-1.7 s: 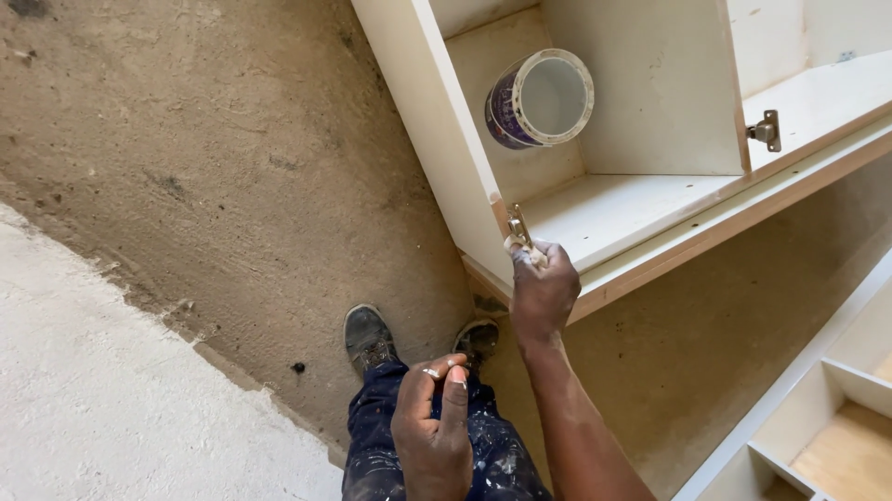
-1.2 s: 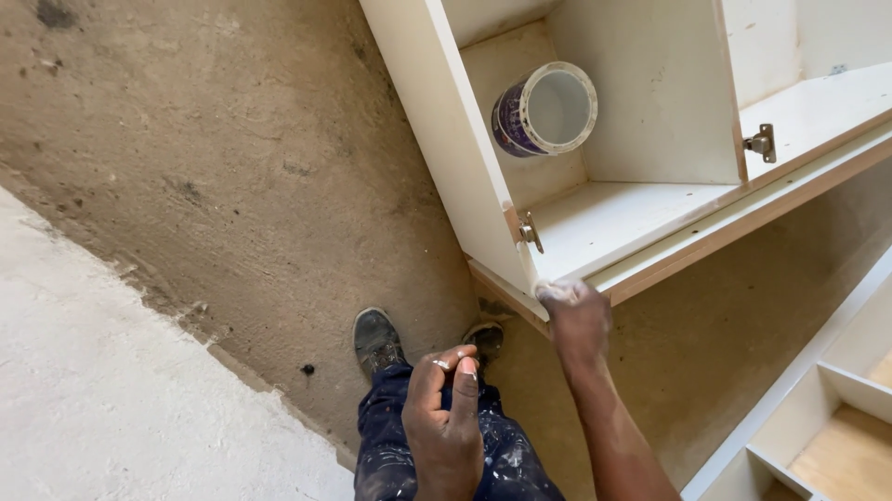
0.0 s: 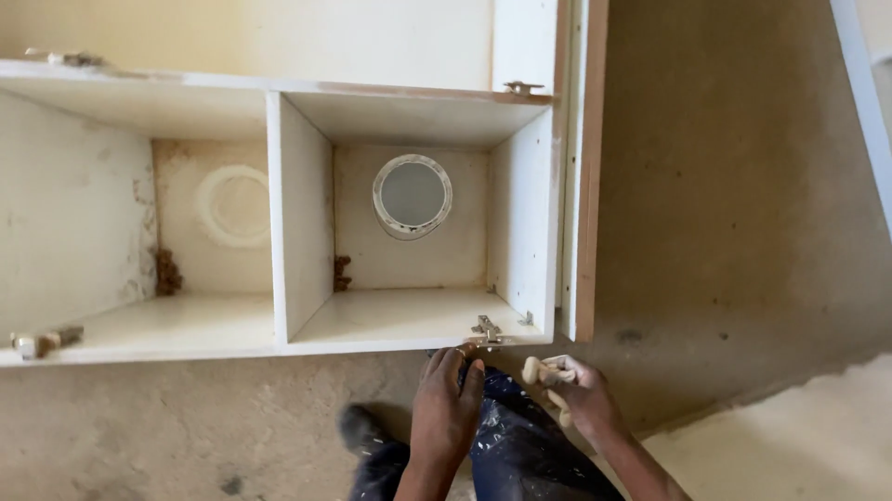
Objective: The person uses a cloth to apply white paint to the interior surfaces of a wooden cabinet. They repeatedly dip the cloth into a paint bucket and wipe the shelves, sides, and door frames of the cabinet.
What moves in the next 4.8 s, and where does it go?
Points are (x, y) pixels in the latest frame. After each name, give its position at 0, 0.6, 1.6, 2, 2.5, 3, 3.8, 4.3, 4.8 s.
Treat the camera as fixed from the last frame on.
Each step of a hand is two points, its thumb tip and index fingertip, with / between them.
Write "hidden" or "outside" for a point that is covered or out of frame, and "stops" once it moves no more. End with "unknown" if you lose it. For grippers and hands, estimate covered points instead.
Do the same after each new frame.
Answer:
paint-soaked white cloth: (544, 374) (501, 380) (536, 374) (474, 344) (472, 349) (481, 348) (502, 357) (463, 339) (345, 360)
left hand: (478, 363)/(473, 350) (385, 465)/(387, 452) (451, 475)/(450, 466) (432, 478)/(434, 466) (403, 478)/(404, 470) (340, 481)/(350, 469) (317, 483)/(330, 471) (378, 495)/(383, 486) (347, 483)/(361, 463)
right hand: (537, 373)/(537, 369) (494, 376)/(506, 369) (535, 371)/(539, 364) (468, 367)/(474, 348) (462, 369)/(467, 354) (474, 366)/(481, 354) (503, 363)/(504, 349) (452, 355)/(458, 337) (345, 368)/(362, 347)

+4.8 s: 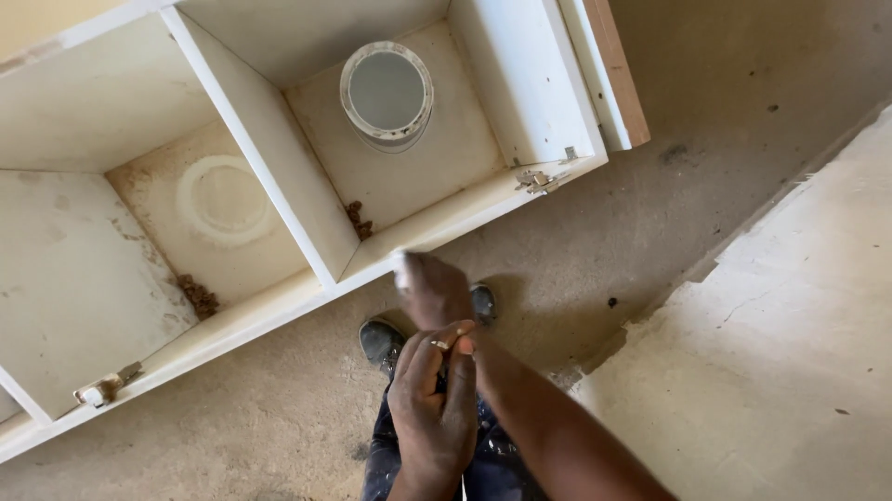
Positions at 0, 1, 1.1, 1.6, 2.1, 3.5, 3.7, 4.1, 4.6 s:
paint-soaked white cloth: (401, 270) (558, 116) (543, 83) (439, 60) (440, 22) (375, 83) (394, 86) (401, 98) (421, 76)
left hand: (465, 345)/(469, 328) (528, 161)/(536, 169) (536, 138)/(546, 149) (422, 138)/(430, 133) (460, 46)/(460, 41) (428, 115)/(421, 131) (431, 112)/(424, 128) (428, 118)/(422, 123) (429, 134)/(424, 131)
right hand: (406, 278)/(412, 250) (557, 119)/(545, 112) (545, 87)/(534, 88) (430, 49)/(427, 64) (437, 28)/(430, 30) (382, 92)/(385, 90) (392, 82)/(397, 88) (396, 96)/(399, 101) (408, 74)/(415, 77)

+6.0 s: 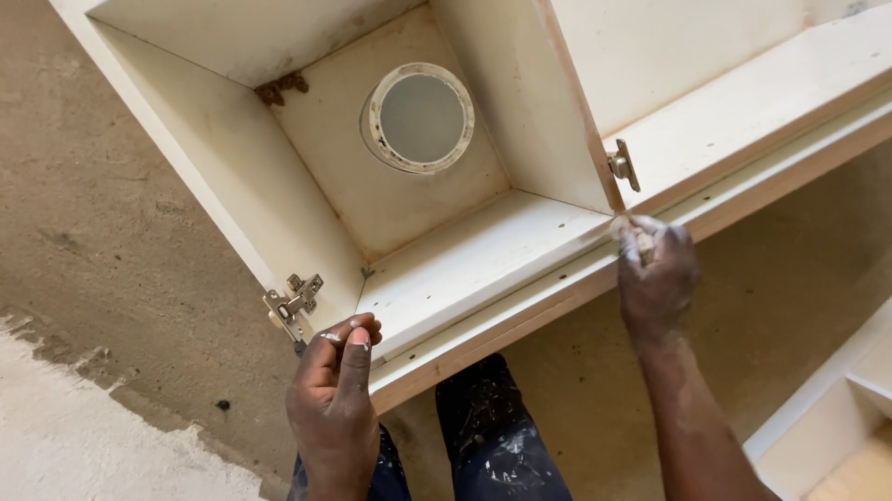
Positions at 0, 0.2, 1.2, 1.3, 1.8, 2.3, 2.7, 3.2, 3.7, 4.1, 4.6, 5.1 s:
paint-soaked white cloth: (634, 238) (512, 306) (477, 310) (634, 233) (406, 312) (410, 348) (420, 340) (562, 268) (605, 245) (697, 201) (504, 269) (420, 153)
left hand: (361, 337)/(370, 325) (388, 341)/(398, 329) (466, 330)/(473, 314) (422, 335)/(429, 320) (258, 344)/(273, 327) (176, 373)/(194, 349) (215, 392)/(238, 369) (381, 376)/(400, 357) (558, 315)/(564, 307) (566, 303)/(566, 290) (437, 289)/(447, 278) (338, 200)/(356, 195)
right hand: (614, 234)/(632, 246) (521, 291)/(523, 295) (483, 319)/(472, 326) (614, 243)/(600, 247) (421, 348)/(414, 329) (409, 341)/(408, 345) (423, 330)/(421, 330) (566, 258)/(561, 281) (617, 234)/(608, 247) (672, 203)/(662, 224) (487, 275)/(503, 258) (418, 150)/(430, 154)

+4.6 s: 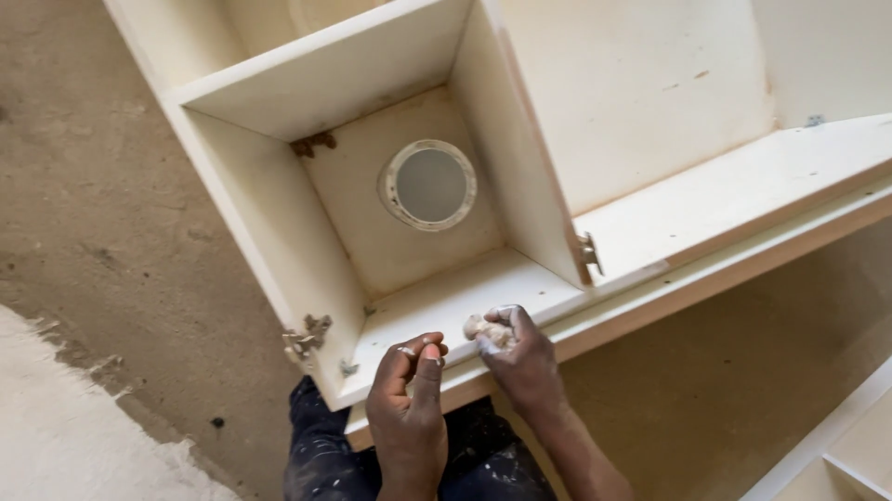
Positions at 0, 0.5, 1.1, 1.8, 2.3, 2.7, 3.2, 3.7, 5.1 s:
paint-soaked white cloth: (489, 333) (428, 224) (435, 182) (423, 192) (416, 202) (404, 193) (463, 243) (664, 290) (591, 272)
left hand: (432, 353)/(440, 342) (359, 269)/(372, 262) (392, 228)/(386, 226) (378, 241)/(376, 237) (387, 252)/(383, 250) (390, 264)/(387, 259) (414, 286)/(413, 278) (576, 370)/(568, 353) outside/(612, 473)
right hand: (474, 338)/(490, 323) (426, 223)/(437, 224) (432, 185)/(437, 191) (419, 195)/(421, 188) (417, 195)/(416, 198) (405, 195)/(409, 196) (457, 222)/(448, 233) (651, 298)/(646, 283) (596, 280)/(598, 265)

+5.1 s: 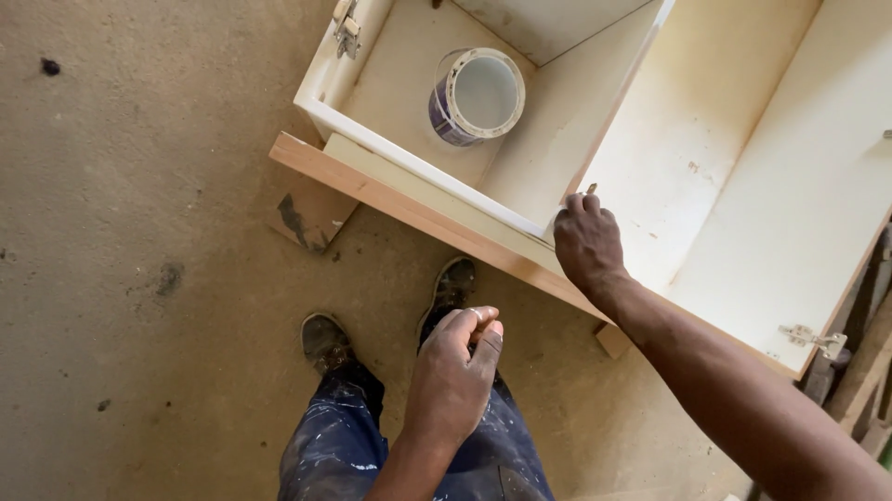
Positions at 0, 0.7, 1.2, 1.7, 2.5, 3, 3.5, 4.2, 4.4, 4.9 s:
paint-soaked white cloth: (562, 216) (561, 205) (608, 162) (574, 187) (596, 171) (597, 164) (638, 83) (627, 103) (630, 99) (597, 174)
left hand: (495, 323)/(495, 313) (516, 306)/(513, 300) (509, 279)/(508, 273) (576, 239)/(568, 236) (578, 204)/(572, 206) (592, 199)/(584, 202) (594, 196)/(586, 201) (606, 183)/(598, 189) (599, 184)/(592, 192) (571, 190)/(566, 196)
right hand: (563, 220)/(568, 217) (576, 207)/(577, 219) (608, 165)/(611, 174) (581, 188)/(585, 189) (599, 165)/(594, 167) (607, 177)/(598, 169) (635, 86)/(633, 85) (628, 105)/(634, 121) (632, 104)/(634, 113) (570, 187)/(574, 195)

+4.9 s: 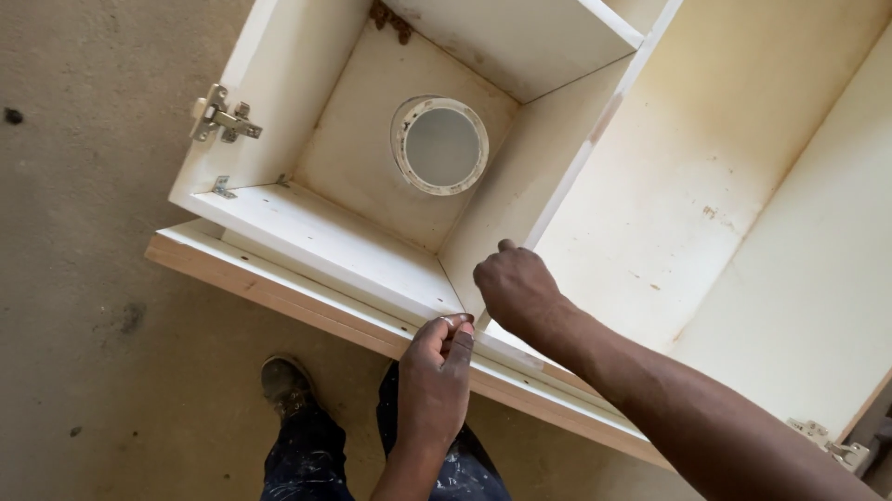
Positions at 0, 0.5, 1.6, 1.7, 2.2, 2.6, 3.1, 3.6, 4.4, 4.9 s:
paint-soaked white cloth: (529, 277) (485, 361) (458, 262) (447, 223) (435, 153) (442, 133) (442, 143) (434, 158) (437, 154) (588, 205)
left hand: (463, 325)/(471, 319) (409, 322)/(422, 312) (369, 318)/(387, 311) (366, 298)/(385, 293) (355, 195)/(370, 197) (400, 193)/(396, 186) (392, 179)/(383, 176) (364, 152)/(357, 154) (369, 127)/(375, 133) (475, 202)/(482, 201)
right hand: (501, 285)/(502, 298) (487, 371)/(491, 372) (449, 270)/(454, 259) (445, 230)/(446, 221) (434, 152)/(437, 151) (437, 139)/(439, 138) (441, 147)/(442, 150) (432, 167)/(429, 154) (434, 140)/(436, 147) (577, 204)/(582, 199)

